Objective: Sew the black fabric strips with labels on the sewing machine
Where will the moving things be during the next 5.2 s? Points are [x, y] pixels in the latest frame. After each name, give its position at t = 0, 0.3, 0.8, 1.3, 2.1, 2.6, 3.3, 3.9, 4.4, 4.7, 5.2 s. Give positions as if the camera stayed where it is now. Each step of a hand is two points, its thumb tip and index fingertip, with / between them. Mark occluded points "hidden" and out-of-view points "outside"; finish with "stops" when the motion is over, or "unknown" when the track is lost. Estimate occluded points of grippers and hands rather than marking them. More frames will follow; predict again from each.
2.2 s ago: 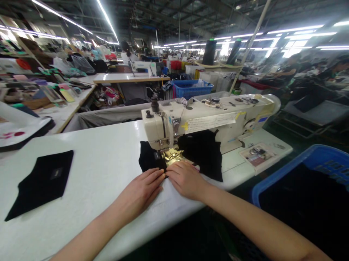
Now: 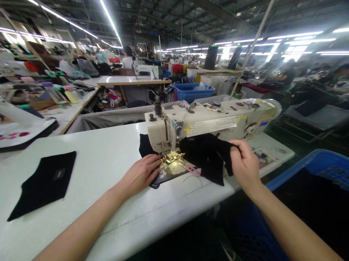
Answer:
black fabric piece with label: [147, 146] [144, 146] [138, 161] [109, 168] [39, 186] stops
black fabric piece with label: [217, 152] [209, 165] [187, 184] [182, 203] [155, 197] [159, 202] [160, 199] [160, 199] [160, 198] [159, 196] [159, 194]
left hand: [161, 169]/[165, 162] [160, 168]/[163, 160] [136, 155]/[128, 155] unknown
right hand: [233, 147]/[226, 145] [212, 160]/[210, 156] [193, 183]/[188, 180] [183, 183]/[178, 177] [175, 203]/[178, 212] [172, 207]/[172, 227] [183, 218]/[173, 213] [181, 216]/[172, 211] [178, 219]/[174, 213] stops

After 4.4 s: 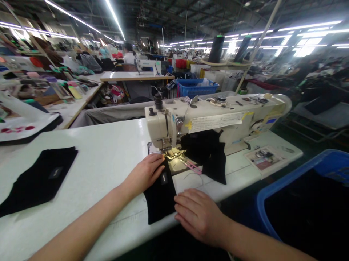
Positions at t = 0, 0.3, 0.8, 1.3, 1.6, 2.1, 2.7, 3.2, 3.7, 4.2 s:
black fabric piece with label: [160, 194] [159, 192] [159, 191] [158, 183] [157, 179] [156, 172] [154, 158] [153, 155] [151, 150] [149, 145]
left hand: [164, 166]/[168, 160] [164, 165]/[168, 159] [163, 164]/[167, 158] [162, 159]/[166, 155] [161, 156]/[164, 156] [160, 152]/[161, 156] [163, 180]/[168, 176] [163, 184]/[169, 175] [162, 175]/[168, 168] [160, 167]/[166, 162]
right hand: [178, 216]/[173, 209] [178, 216]/[172, 209] [177, 215]/[172, 208] [174, 206]/[171, 201] [173, 201]/[170, 197] [170, 192]/[168, 188] [168, 183]/[167, 180] [168, 175]/[167, 174] [167, 169]/[167, 168] [170, 169]/[169, 167]

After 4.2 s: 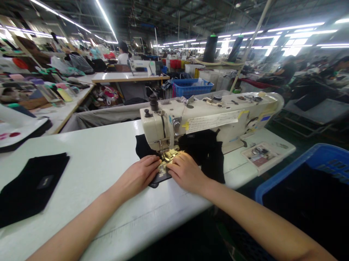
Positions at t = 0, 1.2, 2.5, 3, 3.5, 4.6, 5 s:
black fabric piece with label: [146, 148] [142, 144] [105, 167] [30, 188] stops
black fabric piece with label: hidden [197, 151] [195, 151] [197, 150] [170, 190] [158, 200] [159, 198]
left hand: [158, 170]/[164, 164] [155, 165]/[159, 156] [93, 156]/[83, 151] [95, 162]/[91, 158] [155, 166]/[150, 173] [161, 166]/[164, 164] [161, 165]/[165, 162]
right hand: [168, 171]/[168, 169] [196, 144]/[194, 139] [196, 136]/[193, 136] [206, 147]/[201, 146] [193, 185]/[193, 187] [181, 217]/[174, 215] [181, 216]/[174, 213]

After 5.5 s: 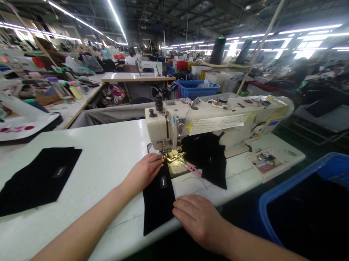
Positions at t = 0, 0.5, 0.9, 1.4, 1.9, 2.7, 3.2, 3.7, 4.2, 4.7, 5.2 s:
black fabric piece with label: [159, 199] [157, 197] [157, 196] [157, 188] [157, 181] [154, 160] [153, 155] [151, 150] [149, 144] [148, 143] [144, 144]
black fabric piece with label: hidden hidden hidden hidden hidden hidden hidden hidden [208, 144] [206, 146] [204, 151]
left hand: [163, 164]/[167, 162] [163, 165]/[166, 161] [163, 165]/[166, 160] [162, 161]/[165, 158] [161, 156]/[160, 159] [163, 187]/[169, 182] [163, 185]/[169, 175] [162, 175]/[167, 167] [162, 167]/[166, 162] [161, 165]/[166, 161] [158, 165]/[163, 158]
right hand: [180, 219]/[172, 214] [178, 221]/[170, 214] [178, 220]/[170, 213] [176, 209]/[169, 206] [174, 197]/[169, 196] [170, 183]/[167, 181] [170, 176]/[166, 174] [171, 170]/[167, 169] [190, 157]/[184, 154] [192, 156]/[189, 156] [207, 153]/[201, 145]

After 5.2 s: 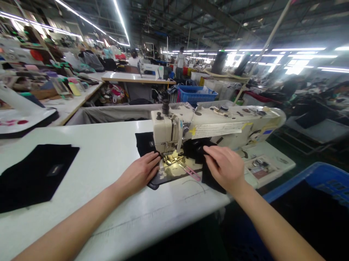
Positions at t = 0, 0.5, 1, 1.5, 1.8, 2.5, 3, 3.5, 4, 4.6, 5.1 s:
black fabric piece with label: [146, 145] [108, 166] stops
black fabric piece with label: [206, 154] [181, 203] [160, 191] [166, 184] [166, 190] [159, 206] [159, 204] [159, 199] [159, 199] [158, 197] [157, 195]
left hand: [158, 167]/[163, 160] [166, 184]/[170, 170] [147, 163]/[143, 163] [148, 173]/[149, 165] [149, 170]/[152, 156] [163, 164]/[165, 162] [162, 172]/[167, 168] [162, 170]/[168, 165] [162, 169]/[167, 164] [161, 168]/[167, 163] [163, 171]/[166, 163]
right hand: [208, 157]/[203, 149] [173, 179]/[176, 177] [179, 205]/[183, 214] [191, 208]/[188, 186] [184, 194]/[181, 185] [171, 214]/[164, 241] [179, 226]/[170, 217] [180, 224]/[169, 217] [177, 221]/[170, 215] stops

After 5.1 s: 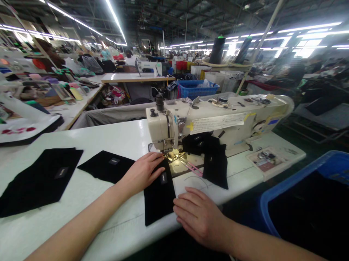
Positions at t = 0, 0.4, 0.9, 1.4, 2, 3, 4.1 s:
black fabric piece with label: [159, 192] [158, 187] [158, 179] [157, 163] [155, 156] [151, 146] [145, 145]
left hand: [165, 168]/[168, 160] [164, 164]/[166, 157] [162, 158]/[162, 157] [166, 192]/[172, 186] [165, 186]/[170, 177] [163, 169]/[167, 164] [158, 161]/[159, 163]
right hand: [180, 219]/[173, 213] [177, 210]/[172, 207] [175, 198]/[170, 197] [173, 189]/[169, 187] [170, 178]/[167, 176] [188, 151]/[184, 149] [178, 158]/[182, 164]

